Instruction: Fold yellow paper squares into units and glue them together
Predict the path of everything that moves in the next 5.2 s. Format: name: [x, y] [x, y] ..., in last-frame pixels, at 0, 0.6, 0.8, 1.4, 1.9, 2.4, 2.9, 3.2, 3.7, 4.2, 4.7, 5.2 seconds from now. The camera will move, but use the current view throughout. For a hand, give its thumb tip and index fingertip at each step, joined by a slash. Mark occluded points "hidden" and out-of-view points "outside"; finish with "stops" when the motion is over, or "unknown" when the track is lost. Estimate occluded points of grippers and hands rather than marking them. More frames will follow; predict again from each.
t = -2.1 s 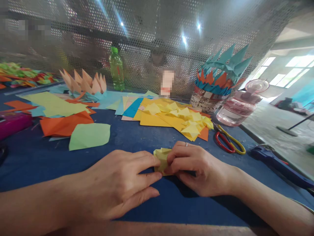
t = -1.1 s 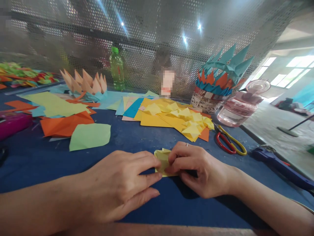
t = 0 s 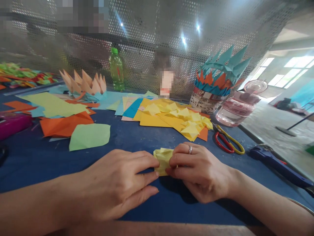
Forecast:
right hand: [180, 175]/[175, 182] [181, 159]/[169, 163] [178, 161]/[172, 164] [176, 163]/[170, 166] [170, 167]/[166, 170] [169, 171]/[162, 170] [169, 171]/[166, 176] [174, 172]/[169, 183] [178, 174]/[170, 182] [174, 172]/[171, 180] [177, 173]/[173, 182] [183, 179]/[179, 186]

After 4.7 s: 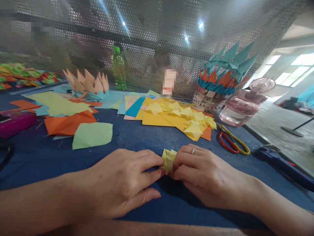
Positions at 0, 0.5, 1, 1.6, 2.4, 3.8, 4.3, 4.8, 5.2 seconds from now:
folded yellow paper unit: [169, 163] [172, 163] [171, 163] [174, 165] [160, 137] [160, 120] [163, 119] [163, 116] [160, 119]
left hand: [158, 189]/[161, 180] [159, 187]/[164, 177] [160, 187]/[163, 176] [159, 189]/[162, 177] [160, 138]/[159, 130] [155, 113]/[156, 112] [155, 109]/[157, 109] [156, 109]/[158, 109] [152, 107]/[153, 106]
right hand: [180, 173]/[177, 183] [187, 180]/[182, 186] [185, 179]/[181, 185] [184, 145]/[179, 149] [161, 127]/[166, 129] [169, 116]/[167, 121] [168, 118]/[165, 121] [169, 118]/[166, 121] [164, 125]/[170, 127]

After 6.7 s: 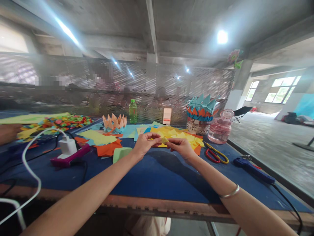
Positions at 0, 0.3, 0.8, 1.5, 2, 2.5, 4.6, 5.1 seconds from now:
right hand: [166, 143]/[163, 143] [165, 141]/[165, 143] [166, 140]/[165, 141] [166, 140]/[166, 141] [169, 138]/[168, 136] [168, 138]/[167, 136] [164, 143]/[165, 143] [164, 143]/[166, 147]

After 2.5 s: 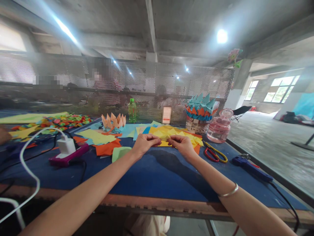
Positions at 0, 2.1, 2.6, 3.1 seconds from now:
right hand: [167, 138]/[166, 136] [163, 142]/[164, 142] [163, 143]/[165, 146] [165, 142]/[169, 140]

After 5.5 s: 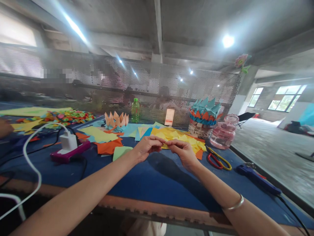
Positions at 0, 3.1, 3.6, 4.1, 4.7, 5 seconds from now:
left hand: [162, 136]/[164, 136] [165, 144]/[166, 142] [166, 149]/[166, 148] [166, 148]/[166, 147] stops
right hand: [168, 146]/[166, 145] [165, 147]/[168, 151] [165, 147]/[167, 151] [164, 149]/[166, 152] [164, 150]/[164, 148] [164, 150]/[165, 151]

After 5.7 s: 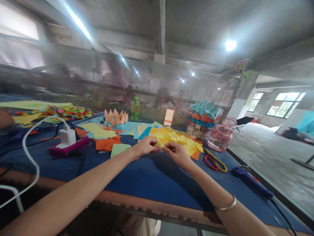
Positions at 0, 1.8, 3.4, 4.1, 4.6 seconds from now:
right hand: [162, 148]/[165, 152] [162, 148]/[165, 152] [163, 146]/[164, 148] [164, 145]/[164, 144] unknown

